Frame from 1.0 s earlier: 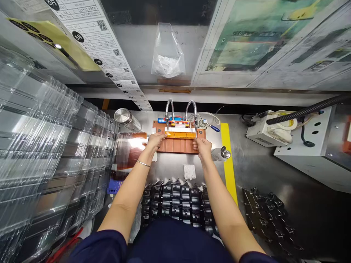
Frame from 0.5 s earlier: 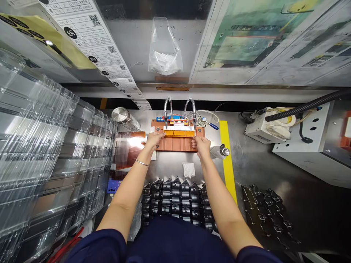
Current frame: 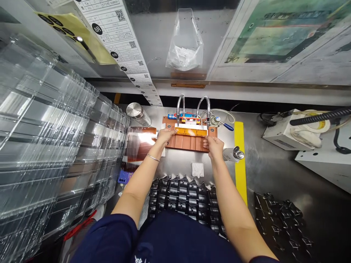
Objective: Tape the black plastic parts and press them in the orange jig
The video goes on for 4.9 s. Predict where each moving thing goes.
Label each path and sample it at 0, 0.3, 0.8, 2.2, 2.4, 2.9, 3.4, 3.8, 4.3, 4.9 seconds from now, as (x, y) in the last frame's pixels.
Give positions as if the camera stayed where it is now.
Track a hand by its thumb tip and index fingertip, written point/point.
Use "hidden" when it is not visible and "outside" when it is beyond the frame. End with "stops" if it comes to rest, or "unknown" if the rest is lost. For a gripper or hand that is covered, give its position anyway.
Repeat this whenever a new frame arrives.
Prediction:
black plastic part: hidden hidden hidden hidden hidden hidden (232, 217) (248, 198) (192, 142) (190, 137)
left hand: (179, 130)/(170, 133) (179, 130)/(171, 133) (177, 131)/(171, 133) (178, 131)/(172, 133) (178, 131)/(172, 133) (179, 132)/(173, 134) (167, 152)/(163, 155) (167, 158)/(166, 159) (188, 147)/(188, 142) (185, 144)/(189, 141)
right hand: (205, 137)/(207, 138) (205, 137)/(207, 138) (205, 137)/(207, 138) (205, 136)/(207, 139) (205, 136)/(207, 138) (204, 136)/(206, 138) (227, 210)/(234, 197) (242, 206)/(246, 198) (197, 149)/(193, 142) (206, 145)/(206, 143)

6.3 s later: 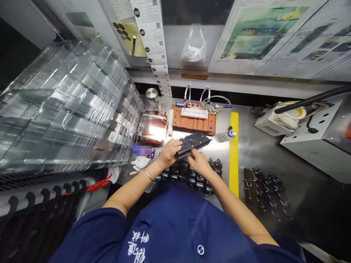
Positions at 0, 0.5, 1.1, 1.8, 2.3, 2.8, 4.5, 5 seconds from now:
black plastic part: (191, 145) outside (14, 137) stops
left hand: (177, 152)/(181, 149) outside (140, 147)/(140, 145) (142, 129)/(140, 125) (129, 132)/(130, 129) (135, 136)/(137, 132) unknown
right hand: (187, 157)/(184, 152) (173, 151)/(172, 146) (155, 143)/(153, 138) (154, 137)/(157, 132) (157, 132)/(165, 128) (158, 130)/(158, 129) unknown

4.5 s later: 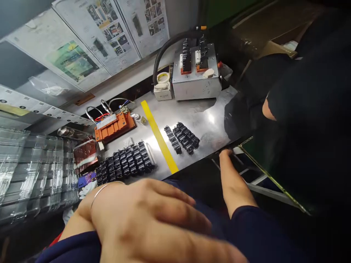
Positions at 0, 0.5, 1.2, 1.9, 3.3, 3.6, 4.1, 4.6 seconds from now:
amber tape strip: hidden hidden hidden hidden (70, 160) (72, 160) (72, 160) (94, 131)
pack of amber tape sheets: (86, 155) (86, 155) (86, 155) (78, 153) (61, 155) (63, 155) (63, 155) (85, 154)

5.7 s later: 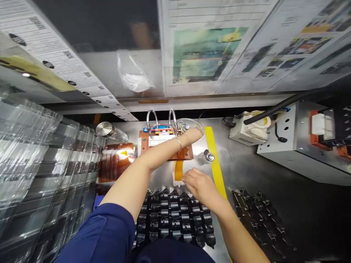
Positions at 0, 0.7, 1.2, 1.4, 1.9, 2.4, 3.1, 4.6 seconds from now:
amber tape strip: (179, 170) (163, 147) (164, 143) (163, 143) (163, 143) (164, 143) (163, 142) hidden
black plastic part: (208, 226) (208, 226) (208, 226) (208, 226) (208, 226) (208, 226) (208, 226) (168, 145)
left hand: (198, 135)/(200, 136) (153, 146)/(150, 150) (152, 144)/(146, 146) (152, 143)/(145, 146) (152, 143)/(146, 146) (152, 143)/(146, 146) (152, 145)/(148, 147) (158, 152)/(159, 148)
right hand: (186, 181)/(182, 184) (177, 148)/(180, 148) (176, 145)/(180, 147) (176, 144)/(180, 147) (176, 144)/(179, 146) (177, 144)/(179, 146) (181, 150)/(184, 151) (197, 135)/(196, 130)

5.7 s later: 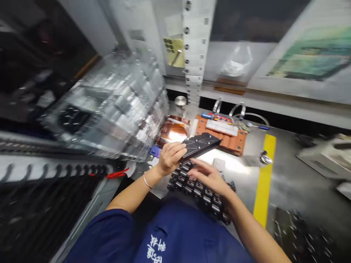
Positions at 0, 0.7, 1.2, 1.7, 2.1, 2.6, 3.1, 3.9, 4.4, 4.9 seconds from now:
amber tape strip: hidden hidden hidden (172, 133) (173, 137) (213, 137) (227, 151) (231, 152) (222, 133) (223, 128)
black plastic part: (200, 145) (101, 102) (94, 100) (94, 100) (94, 100) (94, 100) (94, 100) hidden hidden hidden
left hand: (178, 156)/(183, 150) (98, 118)/(91, 100) (165, 134)/(164, 133) (175, 137)/(176, 135) (176, 139)/(179, 139) (163, 134)/(164, 136) (167, 134)/(169, 129) (260, 135)/(264, 137) (212, 130)/(208, 131) (208, 127)/(205, 127)
right hand: (192, 171)/(187, 163) (171, 147)/(172, 141) (171, 144)/(171, 140) (173, 133)/(171, 133) (178, 135)/(177, 139) (225, 138)/(227, 141) (234, 158)/(231, 157) (236, 157)/(234, 161) (238, 135)/(238, 139) (235, 137)/(235, 139)

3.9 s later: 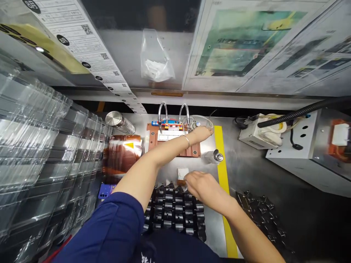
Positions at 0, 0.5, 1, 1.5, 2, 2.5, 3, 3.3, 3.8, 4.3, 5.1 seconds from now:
amber tape strip: (182, 182) (171, 150) (172, 139) (171, 138) (171, 138) (172, 138) (171, 138) (172, 138) (171, 139) (171, 139) hidden
black plastic part: (200, 221) (200, 221) (200, 221) (200, 221) (200, 221) (200, 221) (200, 221) (200, 221) (199, 212) (180, 152) (177, 138)
blue-handled valve lever: (209, 131) (206, 132) (206, 132) (206, 132) (206, 132) (206, 132) (206, 132) (206, 132) (206, 132) (206, 132) (212, 124)
left hand: (207, 134)/(211, 135) (160, 149)/(158, 149) (158, 140)/(155, 143) (158, 138)/(155, 140) (158, 138)/(155, 140) (158, 138)/(155, 140) (158, 138)/(155, 140) (158, 138)/(155, 140) (152, 143)/(152, 145) (162, 161)/(163, 156) (164, 146)/(165, 141)
right hand: (189, 181)/(189, 186) (188, 145)/(190, 146) (187, 144)/(188, 146) (187, 142)/(188, 143) (187, 142)/(188, 143) (187, 142)/(188, 143) (187, 142)/(187, 143) (186, 142)/(188, 144) (193, 219)/(196, 206) (184, 166)/(180, 157) (209, 126)/(210, 124)

